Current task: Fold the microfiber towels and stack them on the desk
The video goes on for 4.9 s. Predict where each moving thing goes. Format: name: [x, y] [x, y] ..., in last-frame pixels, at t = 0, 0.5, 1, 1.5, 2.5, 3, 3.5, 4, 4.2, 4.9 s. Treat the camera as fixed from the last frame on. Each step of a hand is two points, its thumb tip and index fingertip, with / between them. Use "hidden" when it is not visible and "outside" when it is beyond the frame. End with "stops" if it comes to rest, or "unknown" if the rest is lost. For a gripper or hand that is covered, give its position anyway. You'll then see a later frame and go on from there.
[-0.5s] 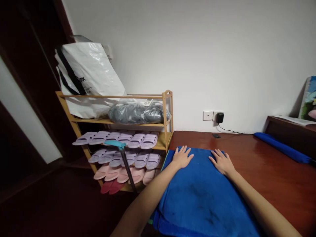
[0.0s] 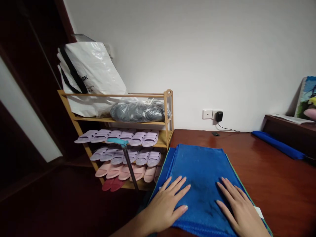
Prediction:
stack of flat blue microfiber towels: [201, 184] [200, 172] [201, 162] [196, 145] stops
folded royal blue microfiber towel: [277, 144] [277, 144] [277, 144] [277, 144] [277, 144] [272, 155] [265, 174] [247, 215] [243, 221] [231, 228]
left hand: [185, 210]/[192, 188] [194, 207]/[199, 184] [205, 192]/[204, 171] [198, 163]/[198, 151] [198, 156]/[199, 147] unknown
right hand: [219, 210]/[217, 185] [215, 200]/[214, 178] [209, 188]/[210, 170] [203, 160]/[204, 150] [279, 155]/[292, 151] unknown

